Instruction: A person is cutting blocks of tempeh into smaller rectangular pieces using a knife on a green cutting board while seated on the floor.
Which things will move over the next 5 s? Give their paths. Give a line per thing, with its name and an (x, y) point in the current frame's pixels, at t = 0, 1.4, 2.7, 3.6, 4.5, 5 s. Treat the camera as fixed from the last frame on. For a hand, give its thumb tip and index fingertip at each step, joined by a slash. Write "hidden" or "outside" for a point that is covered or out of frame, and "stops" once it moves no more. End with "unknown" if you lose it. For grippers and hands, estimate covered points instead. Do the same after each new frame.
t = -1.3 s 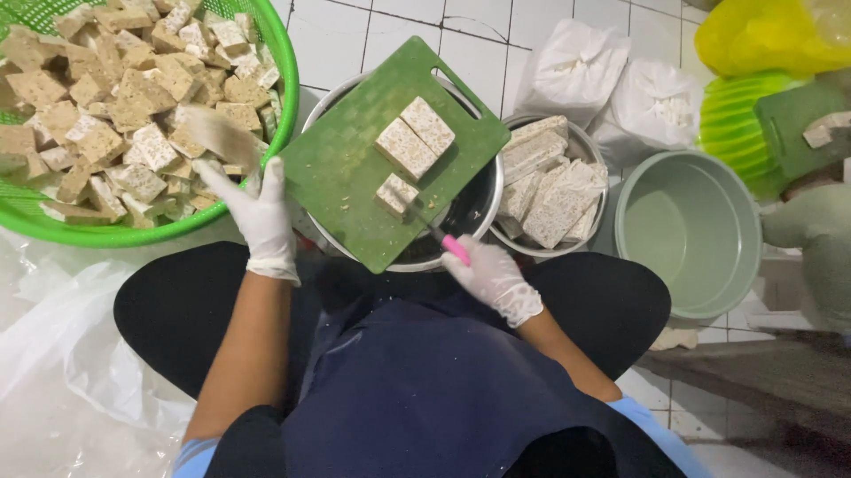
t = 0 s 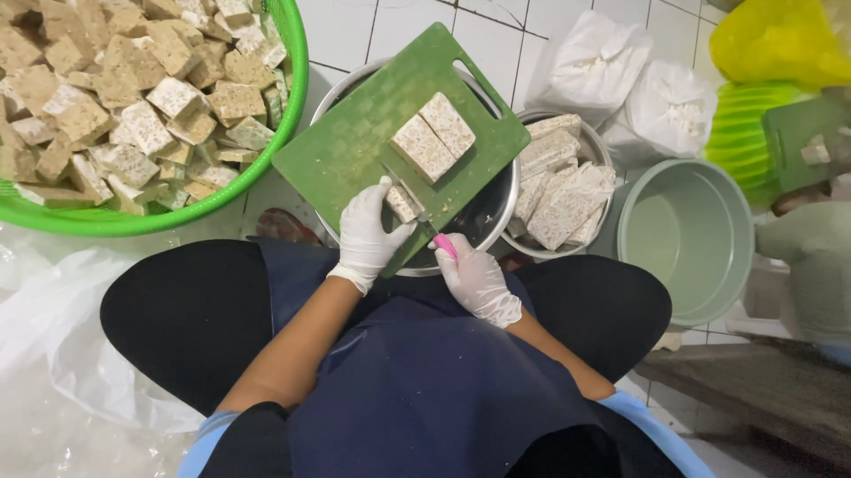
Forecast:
knife with pink handle: (428, 228) (487, 199) (427, 224) (433, 246) (465, 198) (445, 207)
rectangular tempeh block: (422, 149) (435, 163) (413, 196) (427, 186) (415, 197) (420, 188)
left hand: (413, 226)/(390, 185) (419, 182)/(433, 131) (407, 236)/(387, 192) (437, 203)/(418, 154) (415, 192)/(398, 154) (429, 204)/(413, 176)
right hand: (440, 251)/(443, 245) (485, 233)/(490, 233) (438, 253)/(448, 254) (439, 262)/(451, 262) (473, 236)/(474, 242) (451, 242)/(464, 242)

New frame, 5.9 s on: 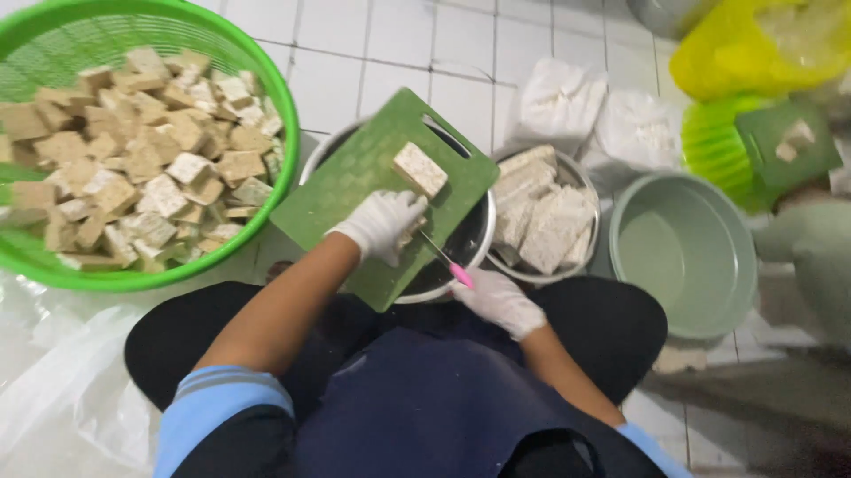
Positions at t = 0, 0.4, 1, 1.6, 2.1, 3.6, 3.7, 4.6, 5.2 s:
knife with pink handle: (445, 259) (494, 242) (498, 216) (421, 250) (409, 253) (413, 264) (429, 258) (417, 257) (405, 260)
rectangular tempeh block: (410, 228) (257, 179) hidden hidden hidden hidden hidden hidden hidden
rectangular tempeh block: (420, 170) (420, 170) (432, 177) (398, 234) (393, 236) (405, 220) (405, 220) (387, 238) (385, 238)
cut tempeh slices: hidden hidden hidden hidden hidden (300, 203) (206, 152) hidden hidden
left hand: (392, 265)/(426, 199) (251, 175)/(258, 174) (403, 192)/(435, 142) (396, 264)/(375, 230) (392, 266)/(372, 228) (290, 197)/(285, 193) (275, 172)/(207, 165) (397, 258)/(375, 223) (397, 261)/(371, 230)
right hand: (456, 283)/(466, 284) (503, 272)/(512, 287) (497, 244)/(507, 253) (438, 278)/(442, 268) (421, 277)/(433, 277) (429, 287)/(439, 284) (438, 280)/(448, 278) (429, 278)/(435, 274) (412, 282)/(426, 284)

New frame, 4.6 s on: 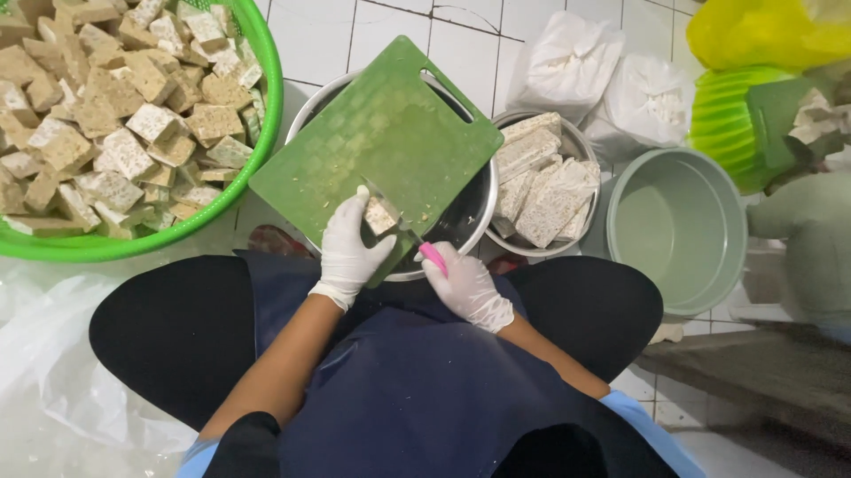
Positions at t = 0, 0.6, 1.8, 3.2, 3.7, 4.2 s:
knife with pink handle: (414, 236) (399, 237) (673, 201) (417, 221) (419, 197) (412, 208)
large tempeh slab: hidden hidden (555, 178) (381, 187) (376, 179) (377, 179)
left hand: (391, 236)/(368, 196) (390, 238)/(363, 204) (540, 227)/(551, 180) (332, 207)/(318, 175) (355, 232)/(334, 198) (353, 231)/(332, 198)
right hand: (426, 261)/(432, 255) (406, 262)/(421, 263) (651, 231)/(648, 235) (439, 252)/(438, 235) (432, 222)/(441, 219) (417, 225)/(435, 227)

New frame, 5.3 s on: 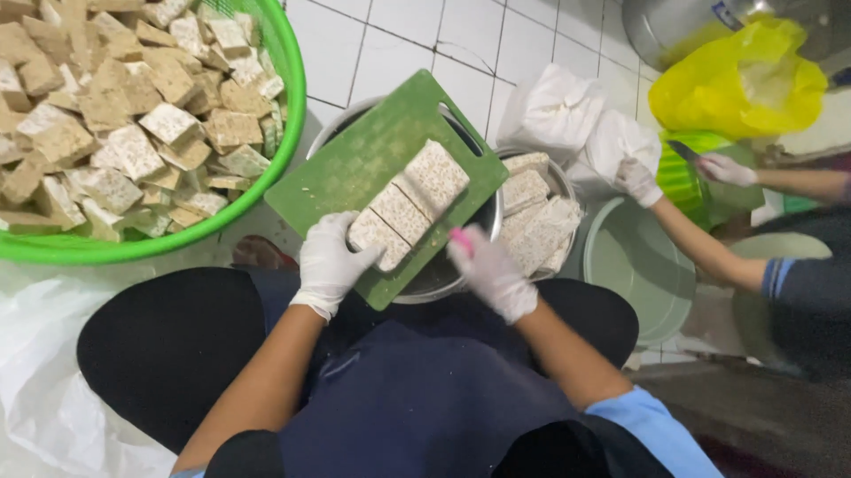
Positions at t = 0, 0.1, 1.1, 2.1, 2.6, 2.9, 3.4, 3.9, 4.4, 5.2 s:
knife with pink handle: (449, 228) (459, 200) (433, 248) (401, 272) (394, 294) (403, 298) (453, 252) (417, 273) (402, 282) (448, 254)
large tempeh slab: (408, 204) (408, 208) (425, 184) stops
small tempeh piece: hidden hidden (376, 263) (368, 267) (370, 268) (360, 252) hidden hidden hidden hidden
small tempeh piece: hidden hidden hidden (388, 246) (388, 246) (388, 246) (400, 248) (373, 256) (378, 257) (24, 61)
left hand: (380, 251)/(358, 219) (379, 251)/(357, 219) (383, 301)/(346, 259) (381, 290)/(351, 249) (390, 291)/(351, 249) (355, 253)/(340, 228) (415, 262)/(390, 215) (383, 278)/(360, 238) (398, 283)/(355, 233) (365, 175)/(336, 137)
right hand: (446, 246)/(458, 247) (466, 227)/(480, 231) (443, 278)/(445, 268) (414, 303)/(426, 298) (395, 311)/(410, 308) (411, 316)/(419, 311) (458, 288)/(462, 287) (430, 303)/(433, 291) (408, 302)/(421, 300) (456, 288)/(462, 288)

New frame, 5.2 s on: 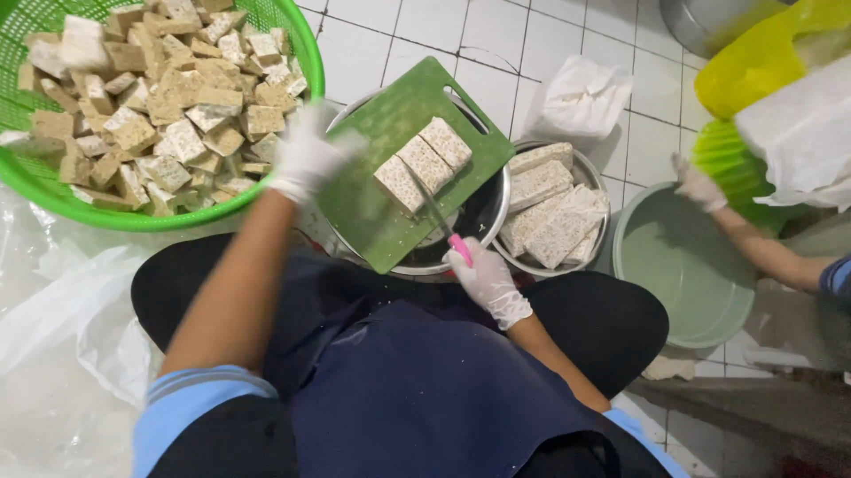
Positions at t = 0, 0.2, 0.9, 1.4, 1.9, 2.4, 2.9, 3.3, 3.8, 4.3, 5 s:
knife with pink handle: (443, 223) (459, 213) (411, 231) (418, 229) (404, 245) (411, 248) (469, 208) (414, 236) (413, 253) (441, 231) (459, 215)
rectangular tempeh piece: hidden (413, 192) (391, 217) (378, 223) (382, 221) (305, 167) hidden hidden hidden hidden hidden
small tempeh piece: hidden hidden hidden (408, 199) (408, 199) (408, 199) (418, 199) (387, 219) (385, 220) (233, 101) hidden
left hand: (354, 142)/(331, 111) (414, 233)/(419, 168) (385, 248)/(365, 212) (387, 241)/(364, 196) (391, 242)/(367, 213) (335, 162)/(310, 149) (426, 220)/(405, 180) (394, 241)/(372, 213) (407, 240)/(367, 186) (261, 108)/(214, 101) (402, 220)/(394, 177)
right hand: (450, 254)/(459, 258) (460, 243)/(466, 246) (420, 259)/(431, 261) (425, 256)/(435, 259) (411, 269)/(425, 269) (420, 270)/(431, 273) (465, 237)/(472, 242) (424, 261)/(431, 261) (412, 265)/(425, 268) (444, 255)/(457, 261) (455, 240)/(462, 240)

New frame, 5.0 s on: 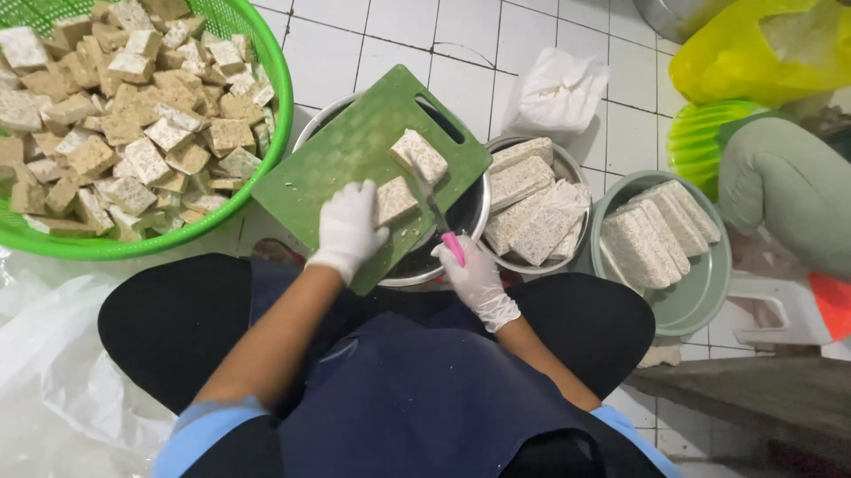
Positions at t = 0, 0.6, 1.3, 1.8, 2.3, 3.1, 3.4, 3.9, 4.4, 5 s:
knife with pink handle: (440, 220) (403, 237) (400, 238) (405, 248) (433, 233) (393, 245) (396, 257) (421, 246) (466, 207) (399, 239)
large tempeh slab: (419, 157) (419, 157) (419, 157) (419, 157) (419, 157) (419, 157) (419, 157) (419, 157) (422, 164) (375, 224)
rectangular tempeh piece: (392, 200) (379, 210) (372, 217) (375, 217) (177, 50) hidden hidden hidden hidden hidden
small tempeh piece: hidden hidden (392, 198) (392, 198) (392, 198) (366, 228) (361, 226) (291, 166) hidden hidden
left hand: (383, 227)/(371, 183) (376, 245)/(355, 203) (375, 238)/(358, 207) (395, 236)/(356, 182) (284, 112)/(199, 77) (379, 248)/(354, 210) (389, 250)/(336, 192) (321, 169)/(282, 146) (398, 179)/(420, 134) (373, 252)/(351, 214)
right hand: (437, 247)/(444, 246) (409, 255)/(424, 257) (410, 265)/(424, 264) (404, 261)/(420, 266) (436, 252)/(450, 258) (405, 269)/(414, 267) (398, 272)/(413, 272) (431, 270)/(442, 273) (465, 238)/(471, 238) (408, 266)/(419, 264)

